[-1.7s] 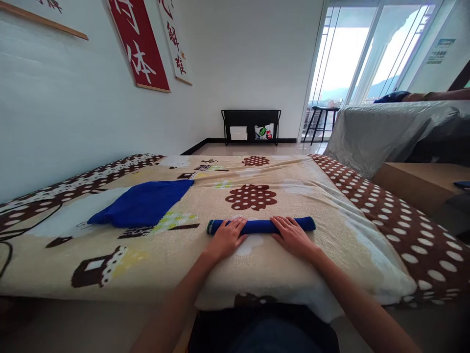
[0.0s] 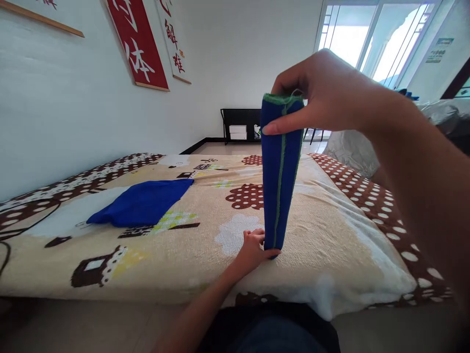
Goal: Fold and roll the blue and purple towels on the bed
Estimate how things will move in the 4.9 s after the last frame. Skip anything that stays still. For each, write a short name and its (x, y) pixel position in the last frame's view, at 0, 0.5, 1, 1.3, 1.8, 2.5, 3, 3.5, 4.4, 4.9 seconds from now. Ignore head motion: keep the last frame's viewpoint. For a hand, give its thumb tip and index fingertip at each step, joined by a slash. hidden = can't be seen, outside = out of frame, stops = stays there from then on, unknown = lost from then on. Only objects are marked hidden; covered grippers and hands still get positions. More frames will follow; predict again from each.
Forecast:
rolled blue towel with green trim: (280, 176) (288, 188) (311, 180) (311, 187) (328, 166) (326, 180) (328, 183) (332, 184) stops
blue towel with white tag: (143, 202) (143, 202) (143, 202) (143, 202) (143, 202) (143, 202) (145, 198) (149, 200) (223, 235) (217, 239)
left hand: (282, 255)/(275, 251) (289, 262)/(281, 255) (300, 261)/(289, 248) (298, 263)/(290, 248) (290, 256)/(290, 245) (180, 206)/(173, 202) (160, 214)/(157, 212) (146, 192)/(153, 196) (266, 227)/(264, 220) (254, 227)/(262, 221)
right hand: (287, 71)/(282, 110) (287, 102)/(288, 121) (312, 120)/(321, 111) (304, 137)/(318, 121) (336, 101)/(355, 108) (344, 204)/(343, 198) (344, 208)/(347, 196) (343, 203)/(343, 196) (264, 218)/(273, 229) (261, 236)/(264, 235)

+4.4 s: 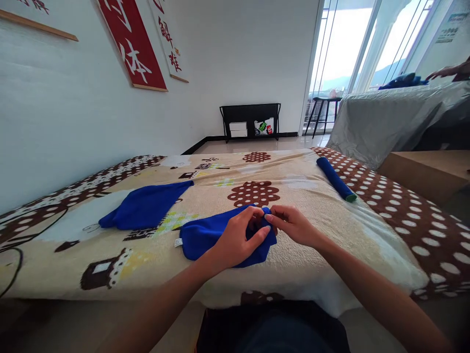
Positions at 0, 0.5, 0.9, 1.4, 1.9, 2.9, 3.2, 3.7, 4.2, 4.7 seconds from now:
blue towel with white tag: (224, 236) (219, 239) (219, 240) (220, 240) (240, 244) (281, 222) (280, 237) (275, 241) (276, 237) (269, 228)
left hand: (268, 226)/(266, 219) (255, 227)/(263, 221) (257, 233)/(264, 220) (258, 233)/(259, 231) (236, 216)/(229, 216) (186, 211)/(189, 211) (177, 229)/(172, 226) (139, 217)/(146, 224) (163, 220)/(164, 221) (178, 207)/(175, 206)
right hand: (265, 217)/(276, 228) (263, 235)/(267, 235) (262, 233)/(261, 226) (261, 237)/(263, 234) (280, 216)/(285, 219) (360, 203)/(359, 202) (376, 216)/(374, 215) unknown

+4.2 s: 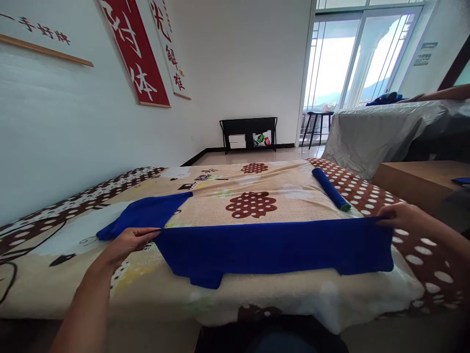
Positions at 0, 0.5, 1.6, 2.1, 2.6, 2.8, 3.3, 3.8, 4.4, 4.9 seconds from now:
blue towel with white tag: (273, 248) (267, 239) (251, 227) (255, 242) (255, 244) (256, 248) (255, 247) (252, 239) (253, 232) (253, 232)
left hand: (163, 231)/(164, 233) (178, 218)/(174, 218) (145, 256)/(149, 252) (150, 242)/(149, 249) (195, 212)/(194, 211) (193, 212)/(193, 210) (187, 206)/(186, 206) (190, 204)/(188, 205) (250, 211)/(252, 202) (211, 212)/(209, 206)
right hand: (374, 213)/(384, 218) (349, 205)/(349, 203) (363, 235)/(356, 234) (363, 233)/(359, 233) (315, 200)/(319, 200) (316, 202)/(318, 202) (319, 193)/(320, 193) (315, 193)/(315, 194) (258, 208)/(253, 202) (301, 203)/(300, 197)

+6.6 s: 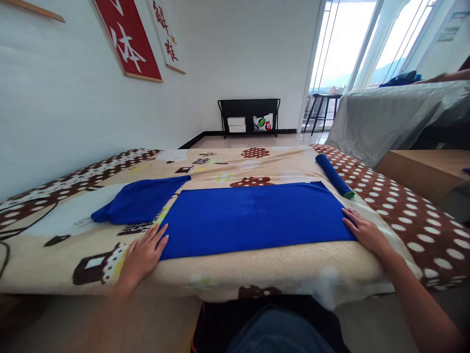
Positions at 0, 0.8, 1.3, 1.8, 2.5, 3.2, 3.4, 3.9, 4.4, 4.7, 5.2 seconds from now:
left hand: (166, 238)/(167, 225) (138, 259)/(137, 265) (143, 252)/(141, 261) unknown

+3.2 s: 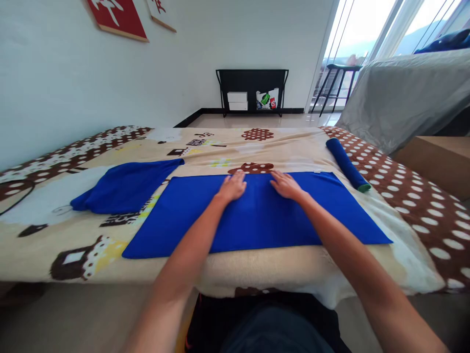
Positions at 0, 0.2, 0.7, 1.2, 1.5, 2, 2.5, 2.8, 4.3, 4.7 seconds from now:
blue towel with white tag: (256, 211) (256, 211) (256, 211) (256, 211) (256, 211) (256, 211) (251, 211) (252, 211) (269, 136) (265, 132)
left hand: (243, 184)/(242, 174) (255, 187)/(254, 178) (214, 187)/(212, 179) (214, 187)/(211, 179) (226, 184)/(222, 177) (252, 186)/(253, 177) (253, 179)/(253, 176) (254, 174)/(254, 172) (142, 40)/(145, 31) (152, 55)/(147, 57)
right hand: (272, 183)/(272, 173) (266, 188)/(265, 179) (320, 181)/(321, 174) (322, 179)/(326, 173) (305, 178)/(315, 170) (251, 227)/(248, 210) (258, 261)/(254, 255) (268, 256)/(260, 244) unknown

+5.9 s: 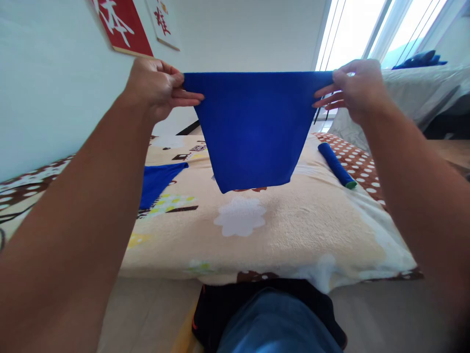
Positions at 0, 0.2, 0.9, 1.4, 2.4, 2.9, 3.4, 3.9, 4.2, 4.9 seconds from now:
blue towel with white tag: (256, 129) (256, 124) (254, 134) (253, 193) (256, 210) stops
left hand: (187, 80)/(180, 75) (180, 79)/(175, 75) (197, 89)/(192, 95) (206, 217)/(207, 219) (256, 224)/(260, 208) (229, 248)/(230, 233) (248, 186)/(246, 178) (250, 181)/(250, 174) (242, 180)/(238, 173) (234, 179)/(230, 173)
right hand: (333, 76)/(334, 79) (336, 71)/(340, 75) (319, 95)/(312, 96) (310, 212)/(310, 213) (262, 223)/(256, 210) (301, 229)/(298, 220) (257, 188)/(256, 180) (253, 181)/(251, 174) (268, 178)/(270, 172) (276, 178)/(280, 171)

